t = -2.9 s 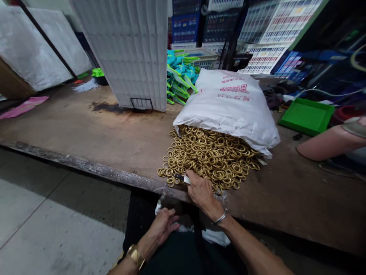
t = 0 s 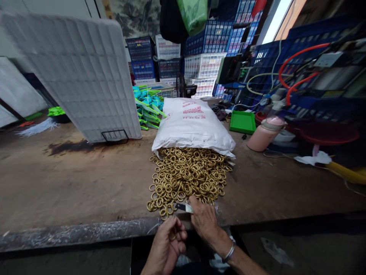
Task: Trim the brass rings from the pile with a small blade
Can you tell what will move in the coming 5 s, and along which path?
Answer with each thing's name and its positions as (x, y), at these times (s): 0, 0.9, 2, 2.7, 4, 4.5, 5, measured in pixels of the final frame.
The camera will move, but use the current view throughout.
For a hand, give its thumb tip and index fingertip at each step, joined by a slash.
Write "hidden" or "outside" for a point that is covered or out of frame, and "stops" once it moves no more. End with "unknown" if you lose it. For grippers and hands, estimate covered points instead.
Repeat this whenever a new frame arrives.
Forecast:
small blade with white-wrapped handle: (185, 208) (192, 210) (185, 221) (177, 205) (186, 213) (186, 211) (183, 220)
brass ring: hidden (182, 215) (176, 219) (169, 245) hidden hidden hidden
left hand: (176, 216)/(179, 223) (185, 217)/(187, 225) (179, 217)/(177, 224) (172, 220)/(177, 226) (177, 219)/(176, 227) (174, 218)/(176, 228) (172, 216)/(172, 224)
right hand: (199, 213)/(190, 206) (185, 208)/(184, 216) (194, 228)/(185, 222) (187, 207)/(182, 201) (178, 211)/(180, 218) (176, 212)/(180, 218) (187, 225)/(181, 225)

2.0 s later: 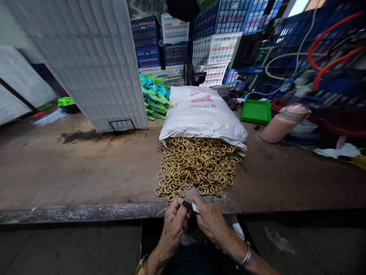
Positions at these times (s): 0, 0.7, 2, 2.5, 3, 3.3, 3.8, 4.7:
small blade with white-wrapped handle: (192, 207) (184, 192) (195, 199) (194, 198) (191, 206) (189, 207) (187, 194) (196, 198)
brass ring: (185, 205) (178, 227) hidden hidden hidden hidden hidden hidden
brass ring: hidden hidden (183, 202) (184, 201) (182, 202) (181, 205) (174, 224) hidden
left hand: (188, 202)/(185, 209) (181, 204)/(185, 210) (185, 204)/(185, 211) (183, 203)/(185, 213) (181, 202)/(180, 208) (183, 206)/(181, 214) (178, 205)/(182, 210) (181, 201)/(180, 207)
right hand: (201, 213)/(192, 207) (194, 194)/(189, 188) (186, 197)/(188, 204) (185, 198)/(188, 204) (195, 211)/(188, 210) (197, 212)/(189, 205) (196, 195)/(192, 191) (185, 198)/(187, 205)

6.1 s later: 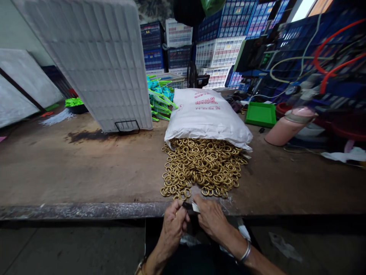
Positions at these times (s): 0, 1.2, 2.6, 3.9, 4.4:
small blade with white-wrapped handle: (192, 207) (197, 192) (197, 192) (184, 194) (194, 188)
brass ring: hidden (186, 196) (187, 202) (167, 215) hidden
left hand: (188, 205)/(188, 215) (185, 202)/(185, 200) (186, 201)/(188, 209) (169, 200)/(172, 201) (177, 199)/(178, 198)
right hand: (204, 211)/(195, 204) (189, 192)/(190, 197) (190, 192)/(191, 202) (189, 197)/(187, 193) (186, 189)/(187, 193)

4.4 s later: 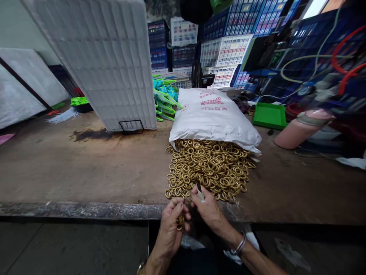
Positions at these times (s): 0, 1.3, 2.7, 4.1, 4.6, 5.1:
small blade with white-wrapped handle: (200, 192) (200, 195) (186, 190) (197, 196) (199, 195) (200, 194)
brass ring: (190, 196) (191, 206) (181, 229) hidden hidden hidden
left hand: (183, 203)/(184, 202) (190, 206)/(190, 215) (184, 211)/(185, 214) (186, 200)/(186, 204) (189, 203)/(192, 212) (189, 205)/(191, 215)
right hand: (191, 193)/(193, 197) (193, 198)/(195, 209) (191, 192)/(191, 190) (190, 202)/(193, 209) (189, 199)/(192, 209) (191, 197)/(195, 212)

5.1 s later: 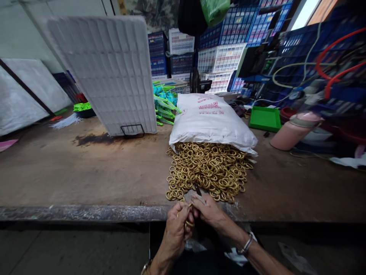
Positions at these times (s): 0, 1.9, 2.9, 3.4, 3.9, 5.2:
small blade with white-wrapped handle: (200, 194) (184, 200) (198, 198) (199, 193) (199, 193) (192, 205)
left hand: (189, 205)/(191, 215) (214, 232)/(214, 236) (191, 200)/(190, 207) (190, 198)/(191, 206) (191, 199)/(194, 210) (188, 200)/(189, 207)
right hand: (191, 198)/(195, 212) (193, 204)/(187, 199) (190, 196)/(194, 204) (190, 195)/(194, 207) (191, 194)/(194, 203) (201, 210)/(191, 204)

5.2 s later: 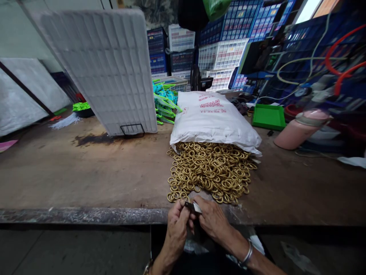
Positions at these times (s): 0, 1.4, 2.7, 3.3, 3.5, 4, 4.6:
small blade with white-wrapped handle: (194, 207) (198, 193) (200, 199) (186, 197) (184, 199) (195, 194) (203, 204)
brass ring: (186, 205) hidden hidden (163, 219) (162, 222) hidden hidden
brass ring: hidden (189, 191) (196, 197) (166, 205) (164, 207) hidden hidden
brass ring: hidden hidden hidden hidden hidden (186, 197) (195, 208)
left hand: (190, 204)/(191, 211) (183, 196)/(184, 197) (198, 194)/(197, 204) (164, 199)/(167, 205) (163, 201)/(164, 199) (185, 206)/(185, 202) (199, 212)/(196, 220)
right hand: (203, 213)/(193, 206) (190, 190)/(191, 196) (207, 204)/(200, 202) (192, 202)/(191, 198) (192, 202)/(188, 197) (192, 198)/(193, 201) (194, 206)/(198, 212)

